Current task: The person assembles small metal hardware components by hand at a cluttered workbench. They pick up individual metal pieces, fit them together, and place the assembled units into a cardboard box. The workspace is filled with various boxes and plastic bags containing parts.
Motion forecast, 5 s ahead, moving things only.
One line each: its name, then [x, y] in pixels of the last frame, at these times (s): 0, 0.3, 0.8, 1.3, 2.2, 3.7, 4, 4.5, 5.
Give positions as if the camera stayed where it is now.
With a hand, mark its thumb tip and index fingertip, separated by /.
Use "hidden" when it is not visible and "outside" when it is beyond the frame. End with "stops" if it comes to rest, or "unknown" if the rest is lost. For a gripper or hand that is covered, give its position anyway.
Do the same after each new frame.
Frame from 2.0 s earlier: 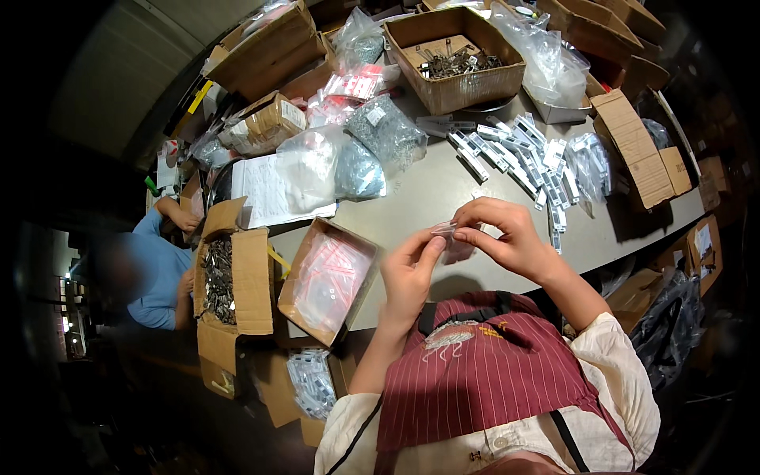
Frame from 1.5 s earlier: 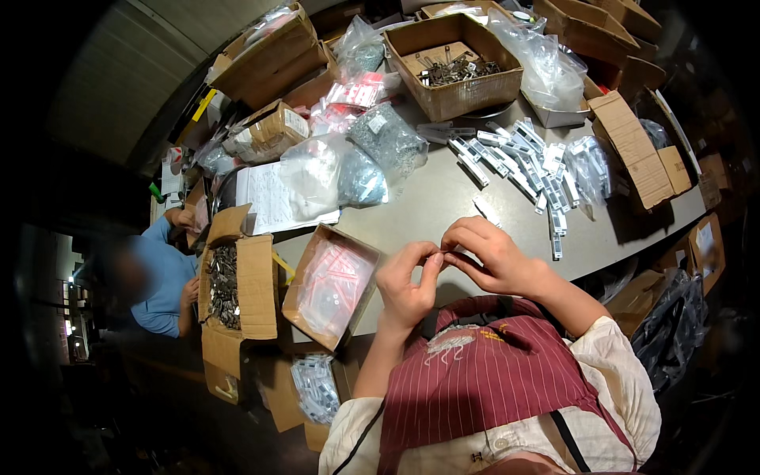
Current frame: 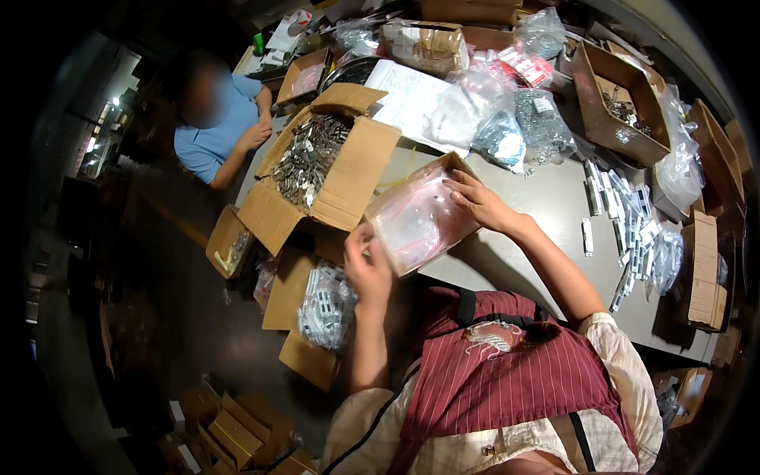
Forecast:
small clear zip bag: hidden [467, 215] [529, 270] [551, 264] [526, 240] [539, 249] [541, 256] [543, 261] [540, 252]
left hand: [374, 240]/[367, 229] [470, 205]/[473, 185] [534, 247]/[532, 247] [555, 261]/[548, 256] [525, 244]/[531, 232] [541, 255]/[548, 240] [546, 261]/[553, 244] [546, 272]/[555, 253] [552, 263]/[552, 252]
right hand: [453, 195]/[446, 184] [478, 213]/[475, 203] [541, 257]/[542, 237] [570, 268]/[573, 245] [530, 177]/[531, 171] [563, 254]/[566, 246] [564, 253]/[560, 243] [581, 239]/[587, 237] [569, 252]/[572, 250]

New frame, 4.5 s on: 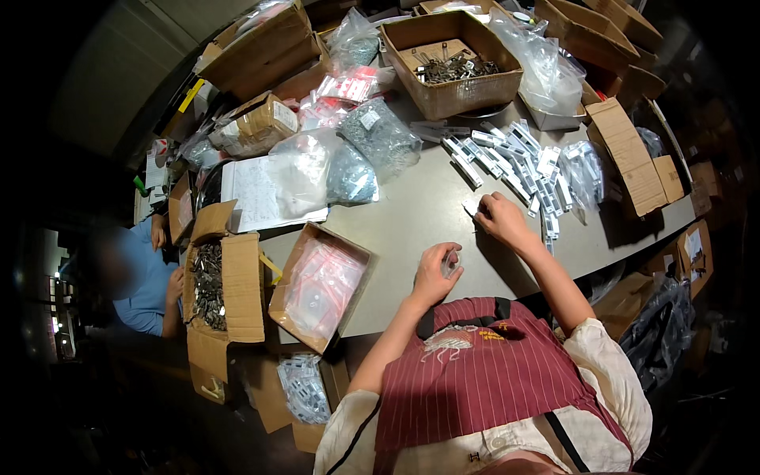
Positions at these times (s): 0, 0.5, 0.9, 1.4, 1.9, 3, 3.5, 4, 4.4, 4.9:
small clear zip bag: [450, 261] [441, 256] [439, 256] [456, 265] [446, 262] [486, 270] [472, 287] [468, 289] [465, 263] [479, 251]
pair of silver metal latches: hidden hidden hidden hidden [530, 244] [507, 233] [475, 234] [466, 297] [472, 279] [480, 256]
left hand: [460, 269]/[457, 248] [458, 261]/[454, 248] [454, 261]/[449, 246] [465, 271]/[463, 256] [459, 265]/[453, 251] [502, 287]/[508, 271] [476, 252]/[493, 249] [470, 270]/[492, 249] [479, 270]/[483, 260] [449, 243]/[451, 238]
right hand: [480, 215]/[486, 209] [473, 236]/[475, 232] [487, 261]/[492, 253] [527, 226]/[536, 217] [535, 255]/[538, 255] [516, 217]/[509, 204] [473, 208]/[476, 202] [477, 269]/[470, 268] [481, 253]/[478, 247] [489, 239]/[493, 236]

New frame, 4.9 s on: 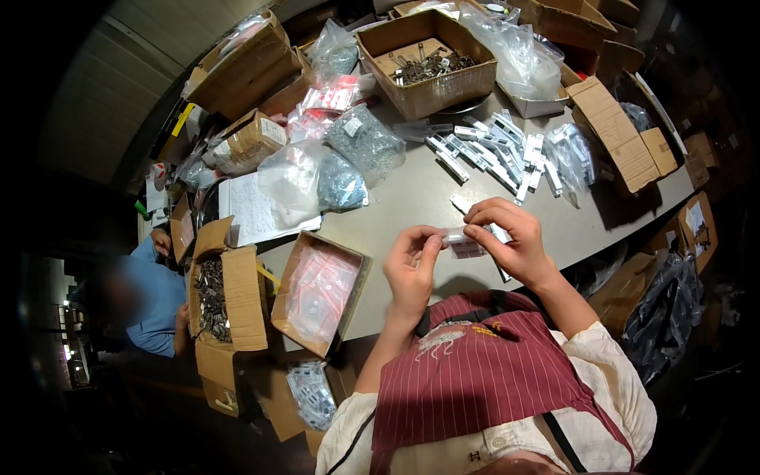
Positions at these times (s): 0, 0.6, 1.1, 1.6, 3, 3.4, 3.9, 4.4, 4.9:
small clear zip bag: [463, 242] [388, 299] [306, 382] [291, 391] hidden hidden hidden hidden hidden
small clear zip bag: hidden hidden hidden [317, 324] [405, 273] [413, 252] [416, 262] [407, 260] [410, 270]
pair of silver metal latches: [465, 247] [360, 342] [310, 382] hidden hidden hidden hidden hidden hidden
left hand: [435, 237]/[436, 232] [377, 296]/[374, 292] [295, 387]/[293, 386] [301, 354]/[315, 340] [413, 276]/[403, 265] [418, 257]/[406, 239] [422, 266]/[411, 248] [420, 268]/[400, 240] [422, 274]/[407, 253]
right hand: [472, 229]/[476, 226] [401, 296]/[395, 288] [320, 297]/[309, 290] [325, 304]/[317, 302] [445, 281]/[416, 272] [433, 241]/[414, 236] [404, 216]/[394, 193] [449, 222]/[436, 200] [437, 217]/[421, 207]

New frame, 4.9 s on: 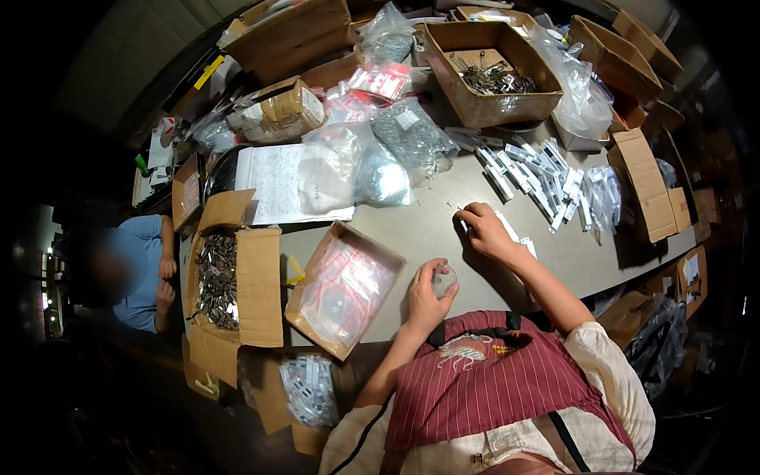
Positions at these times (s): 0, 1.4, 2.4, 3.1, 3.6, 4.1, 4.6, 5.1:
small clear zip bag: [443, 280] [467, 268] [447, 272] [444, 276] [462, 274] [481, 275] [482, 296] [477, 298]
pair of silver metal latches: [527, 256] [527, 256] [527, 256] [527, 256] [526, 247] [503, 257] [482, 265] [479, 299]
left hand: [454, 286]/[443, 262] [481, 271]/[473, 251] [434, 266]/[467, 247] [460, 285]/[454, 264] [477, 284]/[472, 260] [490, 280]/[482, 255] [485, 261]/[498, 259] [476, 253]/[499, 254]
right hand: [472, 229]/[459, 216] [488, 250]/[478, 246] [484, 239]/[486, 243] [530, 246]/[539, 244] [525, 247]/[519, 239] [498, 271]/[508, 235] [489, 242]/[487, 228] [489, 281]/[482, 272]

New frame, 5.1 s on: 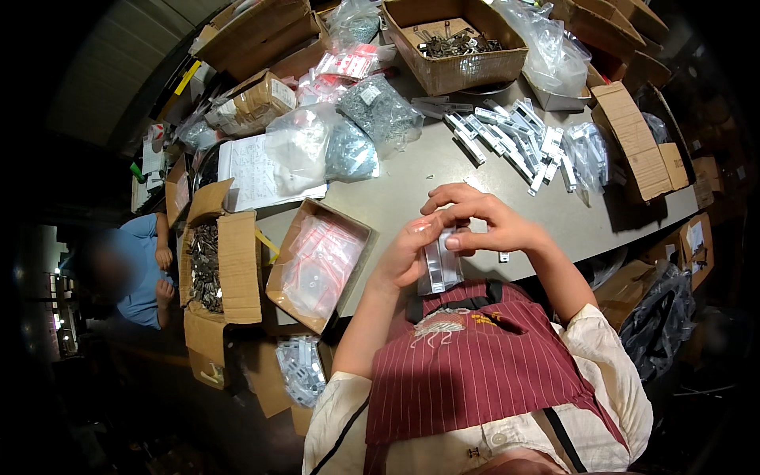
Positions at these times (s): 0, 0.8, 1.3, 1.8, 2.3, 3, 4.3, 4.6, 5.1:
small clear zip bag: [439, 261] [439, 225] [438, 220] [415, 258] [320, 342] hidden hidden hidden hidden
small clear zip bag: hidden hidden hidden hidden hidden hidden [405, 255] [416, 240] [427, 230]
pair of silver metal latches: [441, 261] [442, 233] [393, 278] [353, 314] [322, 340] hidden hidden hidden hidden
left hand: [433, 214]/[462, 214] [428, 221]/[429, 208] [418, 221]/[419, 213] [404, 257]/[402, 252] [301, 347]/[298, 346] [304, 316]/[303, 309] [422, 253]/[406, 251] [418, 247]/[409, 225] [432, 235]/[426, 222]
right hand: [450, 242]/[443, 234] [456, 225]/[468, 211] [450, 221]/[456, 200] [432, 256]/[429, 249] [339, 307]/[331, 299] [334, 252]/[328, 253] [451, 263]/[423, 246] [453, 272]/[430, 257] [397, 173]/[412, 146]

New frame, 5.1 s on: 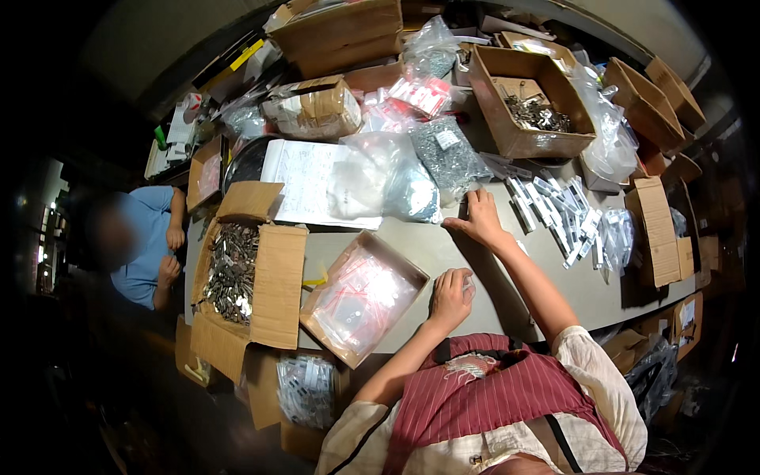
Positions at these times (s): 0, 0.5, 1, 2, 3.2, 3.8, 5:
silver metal latch: [537, 304] [537, 304] [537, 304] [537, 304] [537, 304] [537, 308] [533, 253]
right hand: [447, 219]/[466, 196] [477, 230]/[474, 224] [489, 272]/[485, 265] [483, 281]/[478, 281] [526, 225]/[535, 216] [525, 297]/[540, 283] [523, 267]/[532, 259]

